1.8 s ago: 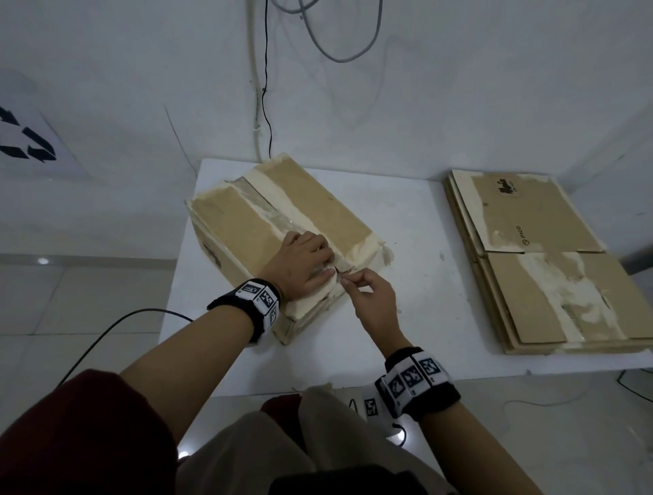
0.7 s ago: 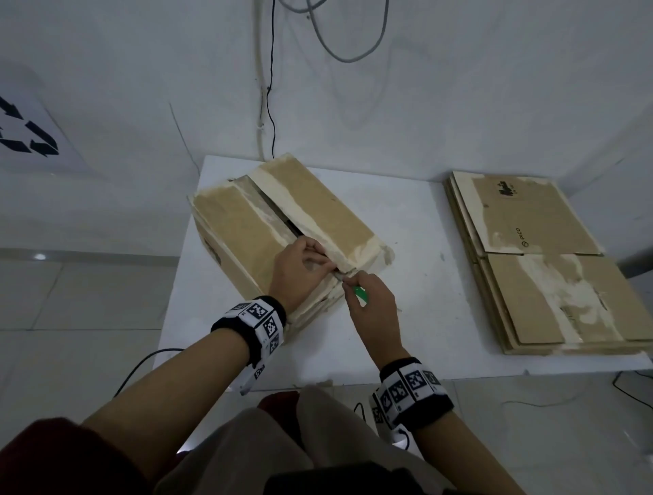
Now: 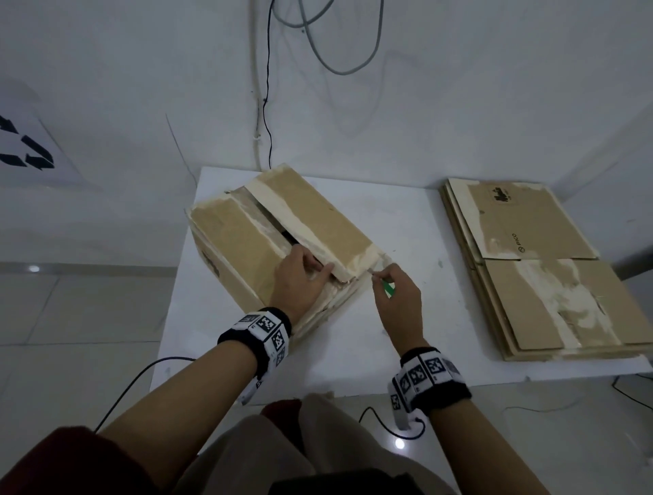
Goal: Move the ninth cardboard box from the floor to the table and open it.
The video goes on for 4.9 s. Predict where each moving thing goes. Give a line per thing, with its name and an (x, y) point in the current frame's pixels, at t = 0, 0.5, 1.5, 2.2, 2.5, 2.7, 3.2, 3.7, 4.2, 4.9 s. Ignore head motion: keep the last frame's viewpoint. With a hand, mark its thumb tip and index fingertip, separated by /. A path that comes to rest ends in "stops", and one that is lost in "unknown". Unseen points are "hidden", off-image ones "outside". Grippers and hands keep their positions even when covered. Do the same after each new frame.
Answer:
brown cardboard box: (284, 246) (285, 246) (274, 272) (274, 273) (274, 272) (273, 267) (274, 258) (275, 273) (280, 271) (273, 266)
green-handled knife: (387, 287) (409, 265) (373, 258) (382, 262) (381, 276) (379, 294) (388, 311) (382, 302) (381, 248) (373, 227)
left hand: (332, 267)/(315, 266) (333, 246)/(305, 234) (353, 304)/(342, 269) (353, 306)/(343, 273) (353, 308)/(345, 275) (353, 286)/(344, 254) (357, 276)/(359, 266) (315, 347)/(331, 286) (335, 253)/(329, 260) (326, 222)/(334, 218)
right hand: (377, 279)/(379, 285) (404, 259)/(401, 259) (367, 260)/(365, 261) (373, 266)/(365, 268) (373, 279)/(371, 277) (370, 299)/(369, 298) (386, 309)/(384, 311) (376, 295)/(376, 297) (369, 249)/(365, 245) (356, 235)/(353, 234)

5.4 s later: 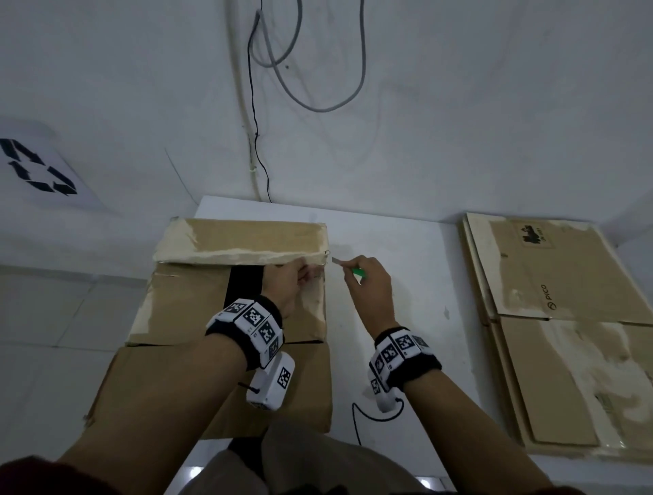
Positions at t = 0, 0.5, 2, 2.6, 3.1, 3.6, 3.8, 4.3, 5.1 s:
brown cardboard box: (235, 316) (241, 312) (234, 302) (226, 307) (227, 298) (224, 288) (253, 285) stops
green-handled knife: (353, 269) hidden (400, 327) stops
left hand: (304, 262)/(309, 261) (263, 199)/(272, 205) (103, 255)/(90, 236) (145, 324)/(165, 293) (118, 287)/(154, 301) (161, 292)/(191, 321) (184, 288)/(210, 313) (237, 267)/(244, 239) (183, 286)/(174, 305)
right hand: (349, 269)/(345, 267) (376, 315)/(375, 309) (370, 290)/(394, 258) (292, 340)/(296, 324) (257, 378)/(284, 369) (244, 280)/(279, 284) (287, 269)/(313, 276) (311, 278)/(322, 290) (290, 275)/(313, 268)

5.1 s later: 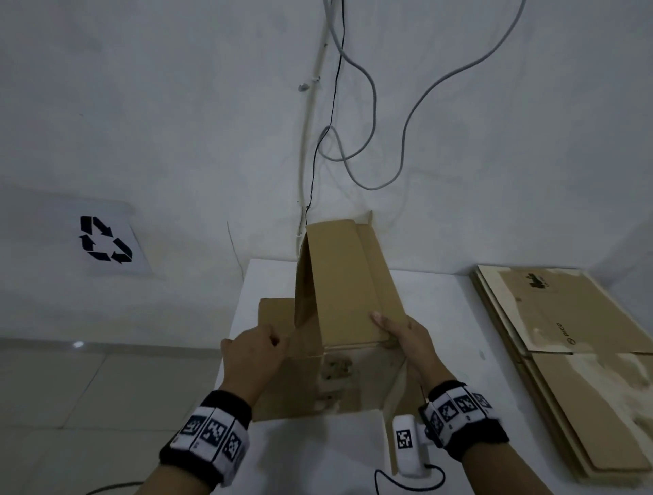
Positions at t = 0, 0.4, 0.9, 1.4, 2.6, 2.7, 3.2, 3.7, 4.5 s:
brown cardboard box: (342, 322) (336, 322) (329, 321) (330, 311) (314, 363) stops
left hand: (283, 328)/(275, 346) (307, 323)/(305, 347) (310, 270)/(284, 262) (334, 314)/(293, 280) (255, 365)/(214, 344) (274, 379)/(258, 353) (304, 415)/(295, 385) (302, 357)/(295, 335) (299, 293)/(290, 279)
right hand: (372, 313)/(381, 310) (362, 309)/(376, 307) (359, 304)/(370, 299) (341, 274)/(356, 269) (376, 373)/(389, 344) (360, 389)/(358, 364) (344, 410)/(342, 383) (332, 352)/(337, 330) (323, 294)/(330, 279)

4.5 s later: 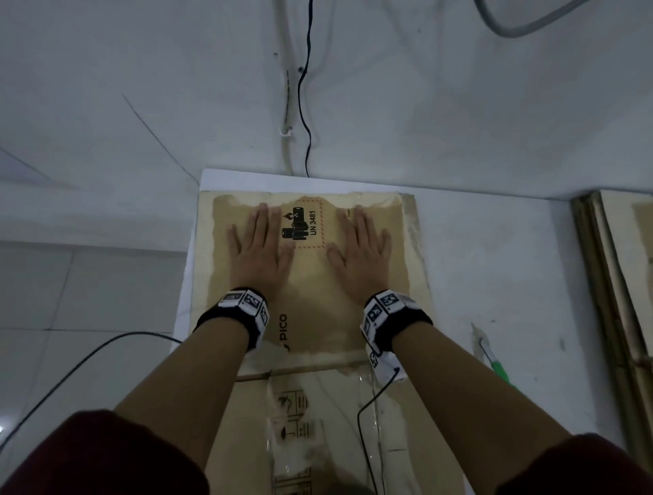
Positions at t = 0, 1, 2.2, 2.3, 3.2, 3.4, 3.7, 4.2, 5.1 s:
brown cardboard box: (316, 357) (320, 393) outside outside outside outside outside outside outside
stack of flattened cardboard boxes: (627, 327) (627, 327) (627, 327) (627, 327) (627, 327) (627, 327) (643, 341) (607, 383) (633, 413)
left hand: (290, 243)/(274, 211) (223, 371)/(183, 369) (537, 378)/(519, 375) (605, 373)/(585, 373) outside/(625, 329) outside/(600, 330) outside/(592, 329) outside/(574, 371) outside/(619, 395)
right hand: (331, 243)/(343, 212) (429, 364)/(450, 349) outside outside outside outside outside outside outside

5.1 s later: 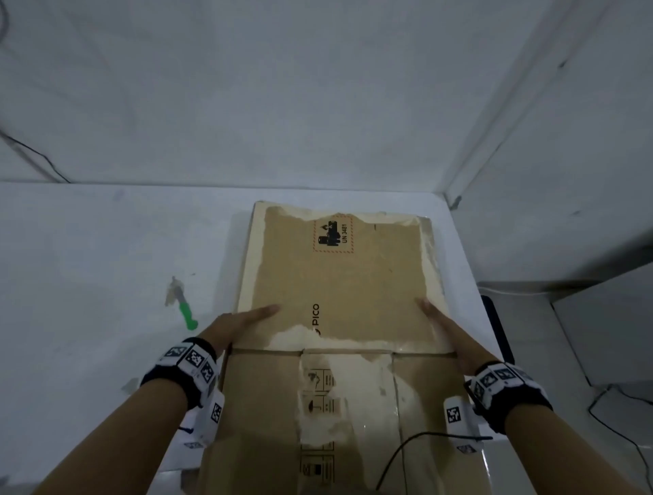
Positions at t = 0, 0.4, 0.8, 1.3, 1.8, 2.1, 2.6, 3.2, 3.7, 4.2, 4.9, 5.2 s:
brown cardboard box: (345, 349) (340, 248) (328, 169) (323, 176) (323, 178) (318, 181) (320, 185) (321, 186) (325, 200) (221, 307) outside outside
stack of flattened cardboard boxes: (343, 352) (340, 262) (324, 123) (315, 116) (314, 125) (303, 120) (314, 123) (309, 125) (279, 163) outside outside outside
left hand: (279, 306)/(263, 315) (249, 214)/(238, 210) (203, 174)/(209, 147) (202, 166)/(212, 132) (203, 168)/(201, 130) (192, 168)/(194, 130) (186, 179)/(204, 159) (199, 198)/(202, 171) (191, 210)/(199, 186) outside/(35, 247) outside outside
right hand: (419, 302)/(413, 308) (449, 209)/(443, 210) (437, 178)/(435, 159) (441, 174)/(436, 142) (435, 185)/(447, 144) (430, 192)/(428, 163) (434, 199)/(427, 169) (433, 203)/(429, 174) (427, 221)/(437, 191) (352, 226)/(380, 209) outside outside

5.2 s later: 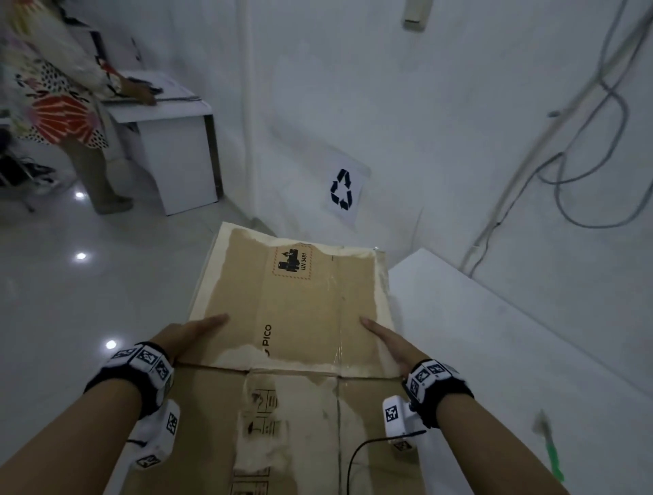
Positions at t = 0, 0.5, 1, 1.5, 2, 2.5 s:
brown cardboard box: (291, 367) (267, 273) (270, 243) (257, 239) (264, 282) (282, 306)
stack of flattened cardboard boxes: (289, 369) (265, 274) (269, 244) (257, 239) (263, 282) (281, 306)
left hand: (229, 319)/(203, 336) (224, 230)/(201, 254) (246, 204)/(228, 221) (251, 205)/(241, 221) (262, 256)/(250, 261) (280, 279)/(269, 287)
right hand: (358, 320)/(357, 331) (321, 238)/(322, 256) (319, 224)/(325, 245) (295, 240)/(296, 268) (296, 285)/(295, 309) (312, 306)/(313, 324)

